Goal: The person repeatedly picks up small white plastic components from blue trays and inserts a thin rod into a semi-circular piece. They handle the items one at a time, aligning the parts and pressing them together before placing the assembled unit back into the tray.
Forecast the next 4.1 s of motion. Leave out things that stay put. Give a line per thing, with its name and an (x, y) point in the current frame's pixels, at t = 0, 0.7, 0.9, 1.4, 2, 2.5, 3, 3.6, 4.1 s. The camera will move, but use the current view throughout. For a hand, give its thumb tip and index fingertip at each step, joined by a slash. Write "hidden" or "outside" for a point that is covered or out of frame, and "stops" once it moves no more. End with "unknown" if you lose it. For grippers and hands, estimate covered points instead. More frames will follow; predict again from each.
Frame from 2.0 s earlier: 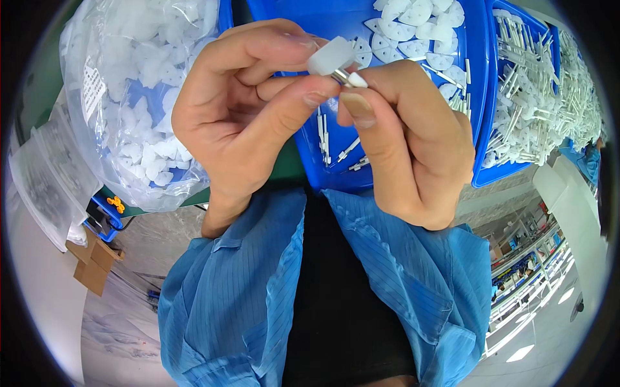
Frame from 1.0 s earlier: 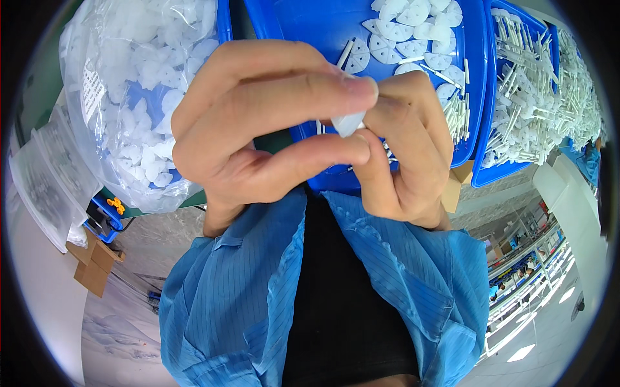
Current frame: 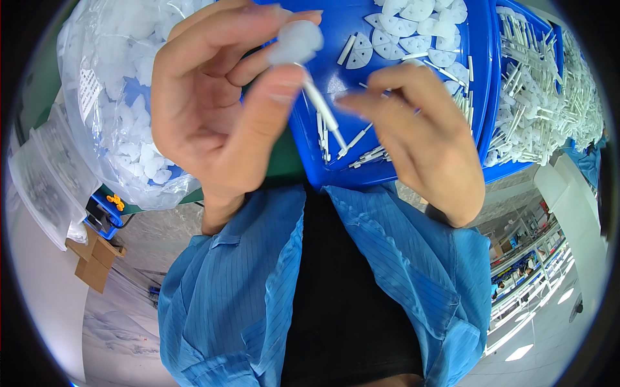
white semicircular plastic piece: (296, 43) (306, 44) (307, 40) (311, 39) (337, 63) (336, 72) (356, 103) (373, 90) (362, 71)
thin white rod with metal tip: (323, 108) (303, 119) (298, 116) (310, 115) (333, 121) (322, 131) hidden hidden hidden
thin white rod with metal tip: (356, 139) (358, 127) (380, 101) (371, 105) (363, 81) (358, 84) hidden hidden hidden
left hand: (275, 79)/(244, 22) (215, 75)/(255, 24) (249, 56)/(284, 17) (260, 55)/(283, 24) (312, 83)/(312, 42) (322, 100)/(303, 46) (364, 130)/(361, 83) (360, 125)/(348, 106) (342, 98)/(329, 79)
right hand: (376, 119)/(359, 106) (368, 133)/(369, 122) (374, 111)/(377, 102) (331, 93)/(356, 85) (357, 97)/(353, 94) (343, 94)/(349, 75) (356, 116)/(359, 95) (363, 118)/(363, 96) (382, 107)/(382, 91)

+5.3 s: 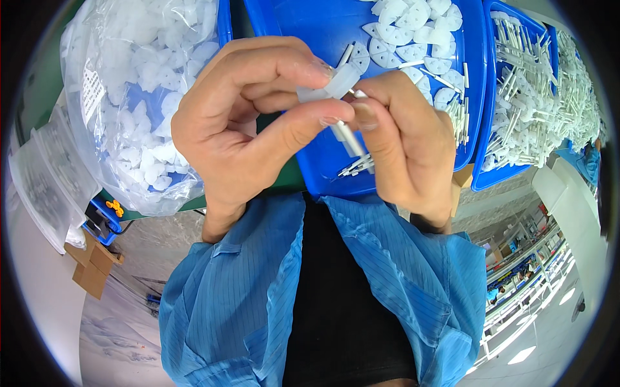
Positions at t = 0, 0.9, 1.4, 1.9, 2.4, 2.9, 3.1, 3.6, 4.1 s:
white semicircular plastic piece: (333, 85) (347, 120) (349, 109) hidden hidden hidden hidden hidden hidden
white semicircular plastic piece: (358, 57) (358, 57) (358, 57) (358, 57) (358, 57) (375, 101) (360, 122) (351, 94) (281, 50)
thin white rod with metal tip: (360, 95) (372, 139) hidden hidden hidden hidden hidden hidden hidden
thin white rod with metal tip: hidden hidden hidden (393, 106) (400, 99) (421, 115) (436, 127) (404, 81) (333, 114)
left hand: (339, 122)/(306, 76) (347, 150)/(344, 89) (345, 129)/(341, 114) (345, 101)/(349, 55) (334, 72)/(342, 50) (354, 92)/(365, 81) (346, 111)/(342, 107) (367, 145)/(358, 100) (273, 67)/(261, 14)
right hand: (358, 107)/(349, 103) (356, 133)/(354, 97) (391, 118)/(354, 84) (586, 152)/(576, 139) (397, 102)/(402, 89) (439, 122)/(461, 114) (426, 114)/(424, 87) (407, 82)/(359, 75) (358, 110)/(347, 69)

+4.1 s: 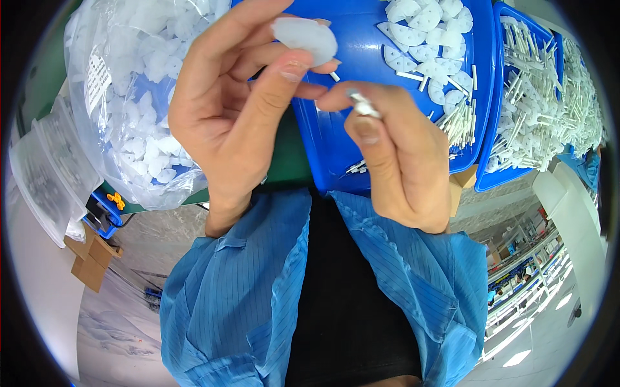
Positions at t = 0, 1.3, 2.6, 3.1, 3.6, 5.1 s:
white semicircular plastic piece: (305, 41) (345, 108) (347, 99) (356, 101) (347, 75) (355, 102)
thin white rod with metal tip: (366, 107) (374, 122) (365, 125) (365, 119) (363, 109) (351, 165)
thin white rod with metal tip: hidden hidden hidden hidden (351, 161) (368, 117)
left hand: (294, 58)/(283, 4) (343, 127)/(299, 93) (353, 147)/(325, 101) (346, 123)/(346, 129) (323, 121)/(303, 75) (342, 139)/(312, 80)
right hand: (376, 107)/(366, 66) (366, 140)/(361, 138) (359, 132)/(365, 105) (377, 104)/(361, 104) (366, 167)/(361, 152) (376, 126)/(352, 114)

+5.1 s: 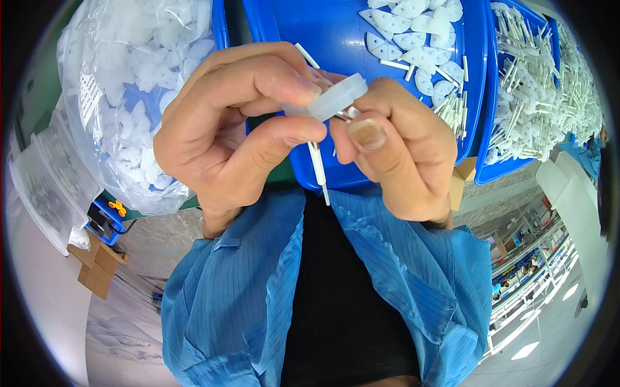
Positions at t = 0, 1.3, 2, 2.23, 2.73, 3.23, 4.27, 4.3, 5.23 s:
white semicircular plastic piece: (331, 99) (379, 109) (303, 70) (297, 55) (291, 41) (307, 50) (323, 77) (327, 78) (341, 121)
thin white rod with metal tip: (318, 164) hidden (307, 148) (289, 135) (289, 122) (297, 128) (308, 136) (311, 138) hidden
thin white rod with metal tip: (353, 113) hidden (327, 141) (308, 129) (305, 115) (316, 123) (325, 137) (329, 139) hidden
thin white rod with metal tip: hidden hidden hidden (370, 95) (354, 111) (367, 111) (356, 102) (354, 96) hidden
left hand: (322, 137)/(290, 79) (349, 149)/(347, 125) (287, 117)/(282, 43) (262, 83)/(280, 36) (248, 73)/(267, 31) (260, 78)/(284, 36) (300, 98)/(282, 60) (308, 102)/(285, 64) (358, 150)/(332, 86)
right hand: (360, 122)/(337, 111) (380, 104)/(360, 112) (376, 121)/(364, 103) (362, 94)/(356, 85) (339, 105)/(344, 93) (338, 91)/(340, 82) (344, 107)/(342, 98) (346, 107)/(344, 100) (350, 123)/(348, 98)

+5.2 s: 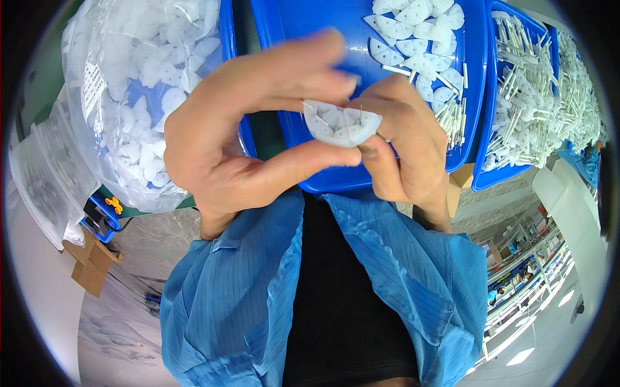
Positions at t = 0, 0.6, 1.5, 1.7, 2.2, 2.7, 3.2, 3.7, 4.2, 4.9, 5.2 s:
white semicircular plastic piece: (386, 53) (386, 53) (386, 53) (386, 53) (365, 74) (363, 74) (347, 54) (331, 51) (338, 57) (333, 128) (354, 124)
thin white rod with metal tip: hidden hidden (394, 141) (394, 141) (383, 132) (383, 119) (382, 88) (350, 90) (352, 81) (340, 143) (323, 146)
left hand: (357, 153)/(333, 88) (324, 136)/(333, 132) (351, 90)/(369, 46) (368, 95)/(400, 82) (352, 91)/(369, 72) (343, 86)/(338, 44) (321, 78)/(304, 32) (300, 78)/(278, 33) (317, 94)/(297, 58) (346, 148)/(300, 116) (347, 174)/(326, 89)
right hand: (349, 126)/(347, 102) (362, 135)/(354, 97) (581, 154)/(578, 133) (566, 139)/(570, 124) (382, 133)/(383, 118) (433, 105)/(421, 114) (373, 96)/(369, 87) (343, 97)/(347, 78) (354, 100)/(350, 91) (335, 150)/(335, 131) (336, 143)/(345, 110)

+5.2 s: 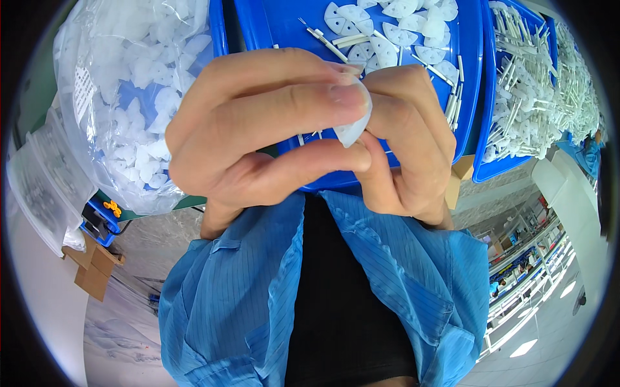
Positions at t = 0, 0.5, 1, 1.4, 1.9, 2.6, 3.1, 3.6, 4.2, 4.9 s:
white semicircular plastic piece: (354, 113) (328, 80) (285, 73) (275, 43) (298, 66) (312, 89) (335, 92) (279, 66) (289, 33) (297, 42)
thin white rod with metal tip: (320, 137) (294, 143) (274, 147) (276, 129) (306, 120) hidden hidden (296, 99) (291, 114) (284, 125)
thin white rod with metal tip: hidden hidden hidden (336, 84) (333, 76) (350, 108) (336, 102) (321, 96) (311, 105) (302, 123)
thin white rod with metal tip: hidden hidden hidden hidden hidden hidden hidden hidden (351, 78) (361, 107)
left hand: (347, 168)/(323, 80) (327, 124)/(322, 119) (256, 114)/(263, 30) (179, 89)/(224, 22) (262, 98)/(252, 46) (325, 191)/(291, 89) (339, 142)/(305, 80) (276, 112)/(222, 47) (230, 55)/(239, 22) (243, 66)/(263, 22)
right hand: (335, 137)/(344, 102) (348, 101)/(338, 113) (334, 70)/(335, 58) (331, 94)/(330, 83) (325, 99)/(320, 88) (323, 117)/(330, 86) (348, 116)/(347, 85) (356, 98)/(357, 100) (356, 98)/(361, 67) (345, 105)/(338, 99)

